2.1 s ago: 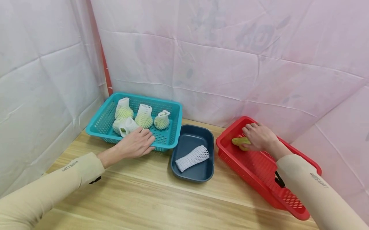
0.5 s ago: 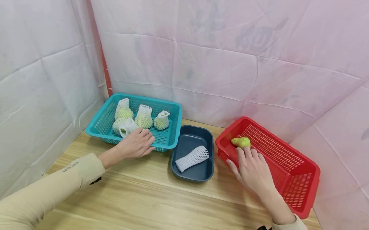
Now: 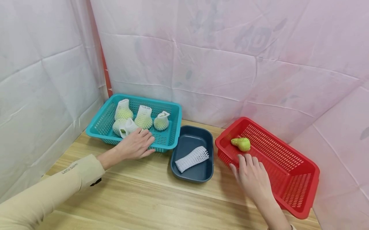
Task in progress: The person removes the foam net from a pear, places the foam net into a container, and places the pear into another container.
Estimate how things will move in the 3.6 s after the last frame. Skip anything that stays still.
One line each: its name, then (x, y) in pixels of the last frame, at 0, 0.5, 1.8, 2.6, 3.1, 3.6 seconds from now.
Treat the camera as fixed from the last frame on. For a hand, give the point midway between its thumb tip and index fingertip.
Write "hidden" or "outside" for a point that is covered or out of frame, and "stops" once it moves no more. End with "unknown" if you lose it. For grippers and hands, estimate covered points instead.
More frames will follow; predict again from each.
large green pear: (133, 129) (133, 129) (133, 129) (133, 129) (133, 129) (143, 133)
white foam net: (131, 126) (131, 126) (131, 126) (131, 126) (131, 126) (142, 131)
left hand: (155, 147) (153, 145) (141, 125) (135, 127) (138, 128) (146, 130)
right hand: (243, 162) (250, 170) (254, 172) stops

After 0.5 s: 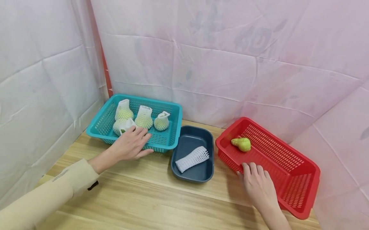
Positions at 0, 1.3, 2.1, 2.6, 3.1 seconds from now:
large green pear: (132, 127) (132, 127) (132, 127) (132, 127) (143, 133)
white foam net: (130, 124) (130, 124) (130, 124) (130, 124) (142, 131)
left hand: (154, 145) (141, 126) (135, 127) (139, 129) (146, 130)

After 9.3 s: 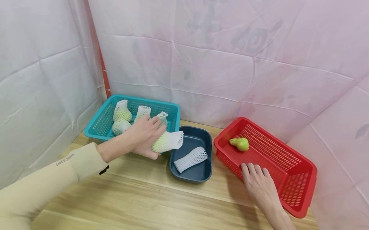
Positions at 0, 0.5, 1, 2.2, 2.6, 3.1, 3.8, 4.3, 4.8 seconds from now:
large green pear: (161, 142) (165, 163) (170, 182) (179, 205) stops
white foam net: (167, 141) (171, 162) (174, 179) (180, 202) (179, 204) stops
left hand: (165, 144) (170, 166) (177, 183) (188, 205) (187, 208) (184, 210) (182, 209) (175, 202) (166, 178)

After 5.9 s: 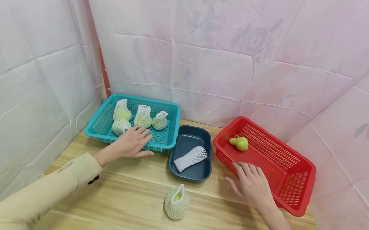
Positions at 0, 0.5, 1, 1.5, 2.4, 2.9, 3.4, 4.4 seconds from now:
right hand: (237, 172) (220, 182) (208, 191) (195, 200) (179, 208) (181, 212) (182, 211) (183, 208)

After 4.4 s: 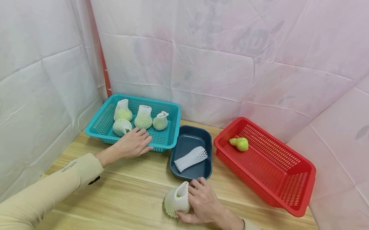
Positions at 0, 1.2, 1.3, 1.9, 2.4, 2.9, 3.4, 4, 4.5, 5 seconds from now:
white foam net: (178, 199) (185, 188) (185, 188) (187, 177) (188, 165) (187, 160) (187, 156) (186, 152) (187, 149) (187, 149)
right hand: (183, 208) (194, 196) (195, 195) (199, 173) (205, 162) (205, 154) (202, 147) (200, 149) (201, 152) (201, 162)

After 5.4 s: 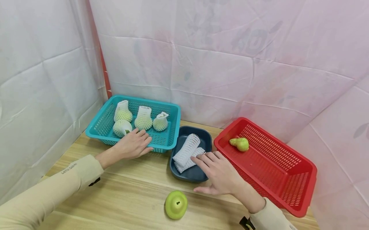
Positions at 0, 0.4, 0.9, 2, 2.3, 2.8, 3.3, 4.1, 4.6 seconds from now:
large green pear: (176, 204) (176, 204) (176, 204) (176, 205) (175, 207) (175, 207) (174, 207) (179, 204) (187, 197)
right hand: (197, 176) (189, 195) (182, 207) (178, 210) (178, 212) (178, 213) (178, 214) (183, 209) (191, 203)

